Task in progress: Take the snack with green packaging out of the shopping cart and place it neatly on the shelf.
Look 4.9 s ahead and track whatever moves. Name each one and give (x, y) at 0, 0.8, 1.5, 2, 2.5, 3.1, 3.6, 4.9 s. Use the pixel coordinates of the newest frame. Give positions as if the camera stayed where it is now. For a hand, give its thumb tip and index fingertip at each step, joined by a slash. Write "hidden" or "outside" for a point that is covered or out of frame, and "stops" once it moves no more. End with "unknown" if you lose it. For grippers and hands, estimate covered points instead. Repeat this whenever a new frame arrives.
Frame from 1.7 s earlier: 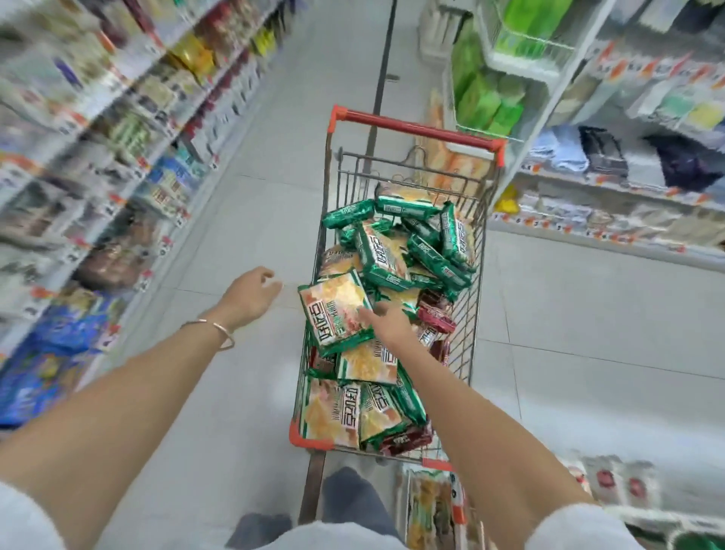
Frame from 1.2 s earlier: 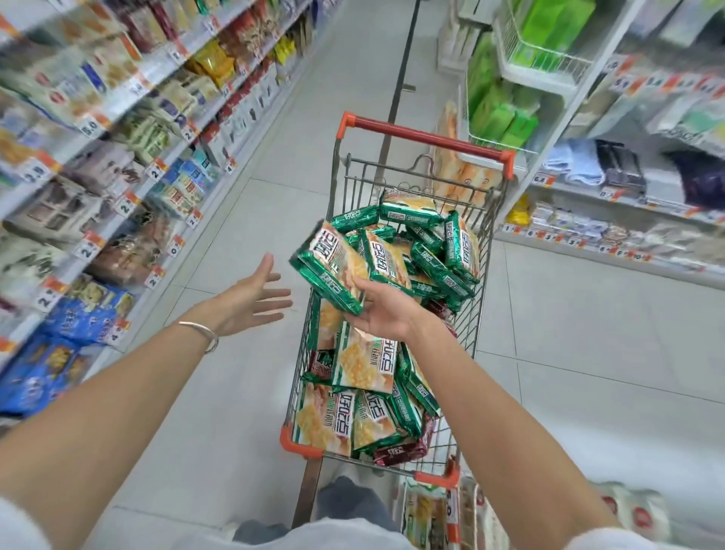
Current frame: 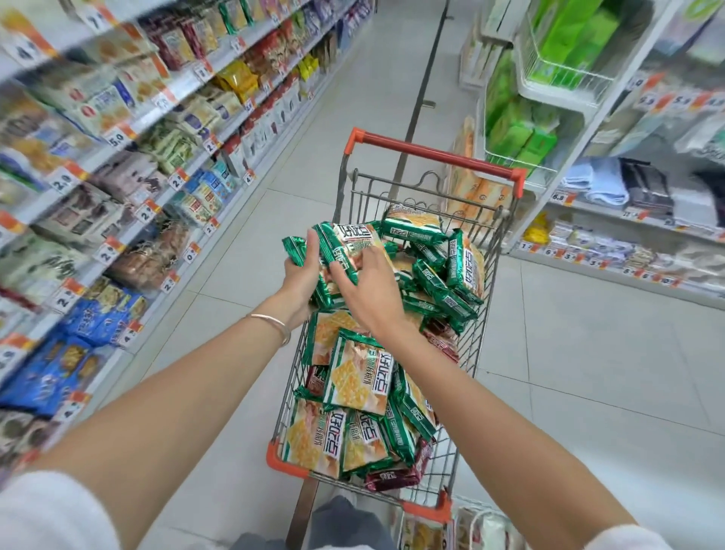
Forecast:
green cracker packet: (306, 263) (393, 351) outside outside outside outside outside outside
green cracker packet: (353, 252) (416, 328) outside outside outside outside outside outside
left hand: (307, 231)/(300, 253) (410, 301)/(403, 312) outside outside outside outside outside (314, 375)/(316, 371)
right hand: (335, 261)/(353, 270) (418, 330)/(407, 353) outside outside unknown

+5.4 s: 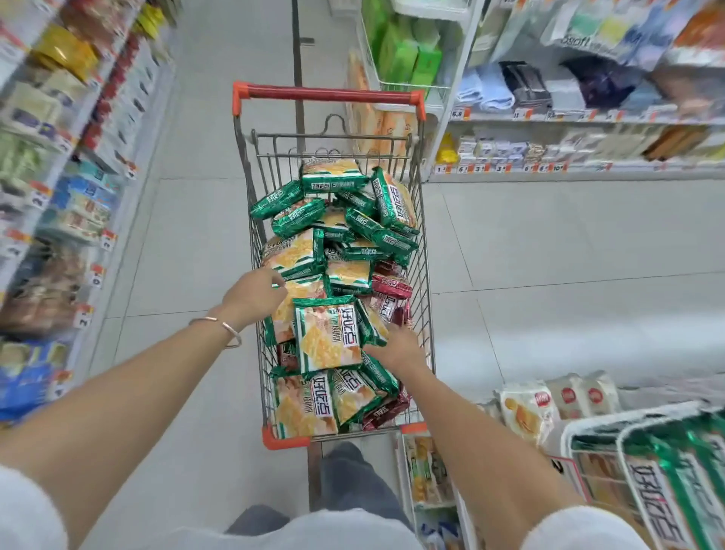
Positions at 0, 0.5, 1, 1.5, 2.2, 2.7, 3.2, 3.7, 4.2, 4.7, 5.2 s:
green cracker packet: (372, 322) (375, 279) (314, 268) (301, 265) (326, 236) (330, 274) (421, 408) outside outside outside outside
green cracker packet: (394, 201) (394, 201) (394, 201) (388, 189) (348, 237) (351, 254) (437, 387) outside outside outside outside
left hand: (279, 289)/(283, 287) (322, 252)/(327, 280) (304, 277)/(307, 271) (294, 253)/(297, 261) (370, 239)/(299, 204) (326, 241)/(316, 263) (434, 355)/(415, 337) outside outside outside outside
right hand: (364, 346)/(389, 333) (394, 310)/(391, 287) (380, 275)/(387, 245) (397, 206)/(401, 194) (351, 205)/(361, 219) (352, 220)/(349, 253) (438, 370)/(435, 359) outside outside outside outside

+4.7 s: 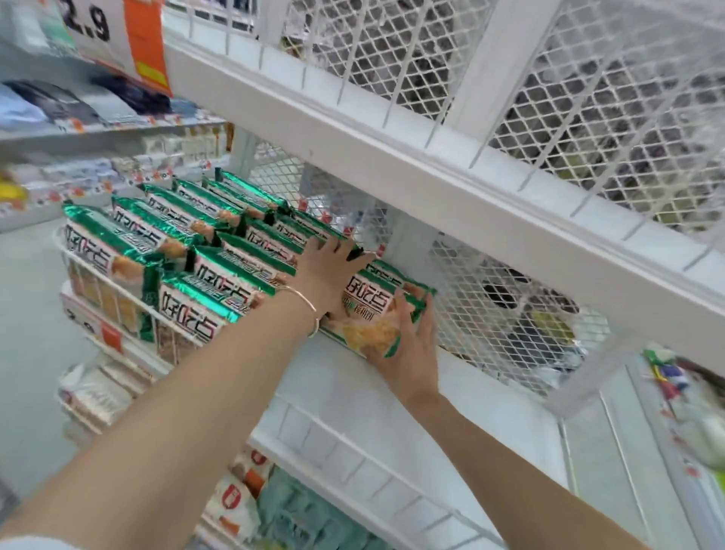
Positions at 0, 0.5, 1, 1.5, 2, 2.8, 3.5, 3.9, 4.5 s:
left hand: (350, 318)/(374, 246) (362, 288)/(355, 232) outside outside outside outside outside outside outside
right hand: (359, 347)/(398, 287) (372, 329)/(400, 279) (90, 247)/(154, 211) outside outside outside outside outside outside

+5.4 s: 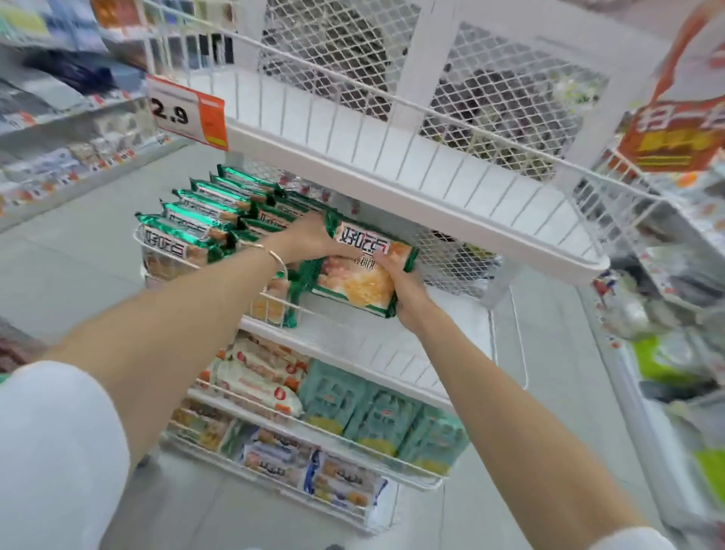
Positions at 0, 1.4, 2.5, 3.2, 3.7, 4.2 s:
left hand: (364, 257)/(320, 229) (233, 252)/(216, 241) outside outside outside outside
right hand: (365, 249)/(386, 257) (287, 266)/(291, 240) outside outside outside outside

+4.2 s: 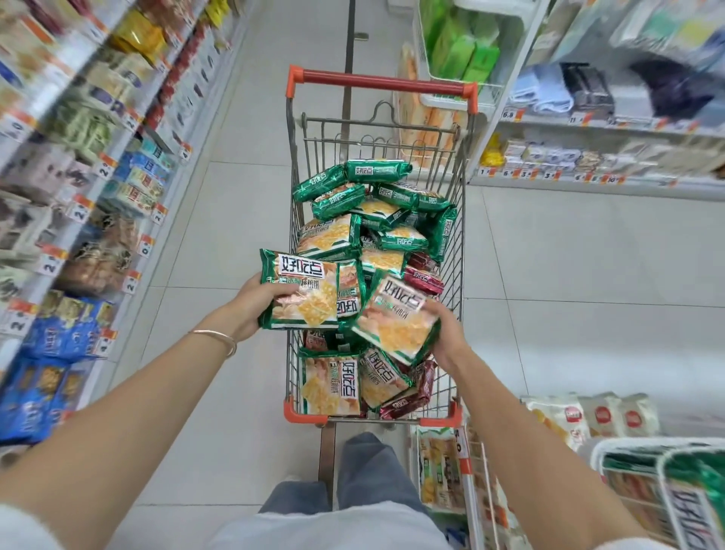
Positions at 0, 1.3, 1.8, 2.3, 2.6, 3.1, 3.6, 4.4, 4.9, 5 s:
green cracker packet: (299, 290) outside outside outside outside outside stops
green cracker packet: (397, 318) outside outside outside outside outside stops
left hand: (299, 294)/(293, 285) outside/(703, 542) outside outside outside outside (458, 428)/(451, 408) (275, 295)/(269, 285) (274, 268)/(271, 267) (280, 242)/(286, 260)
right hand: (416, 304)/(412, 314) outside outside outside outside outside (537, 529)/(539, 491) (366, 271)/(364, 264) (343, 241)/(357, 238) (352, 242)/(362, 240)

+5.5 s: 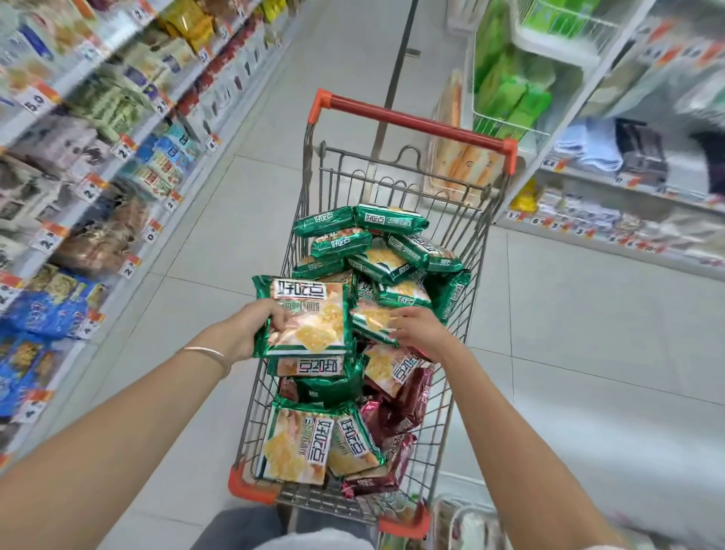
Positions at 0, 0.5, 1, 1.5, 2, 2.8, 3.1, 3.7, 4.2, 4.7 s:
green cracker packet: (302, 316) (277, 310) (312, 320) (344, 364) outside hidden hidden hidden hidden hidden
green cracker packet: (376, 322) (375, 316) (387, 323) (376, 359) outside hidden hidden hidden hidden hidden
left hand: (280, 335)/(281, 325) (265, 325)/(279, 320) (303, 328)/(301, 325) (355, 386)/(347, 364) outside unknown
right hand: (388, 332)/(386, 327) (379, 327)/(388, 333) (404, 361)/(393, 345) (400, 351)/(370, 361) outside unknown

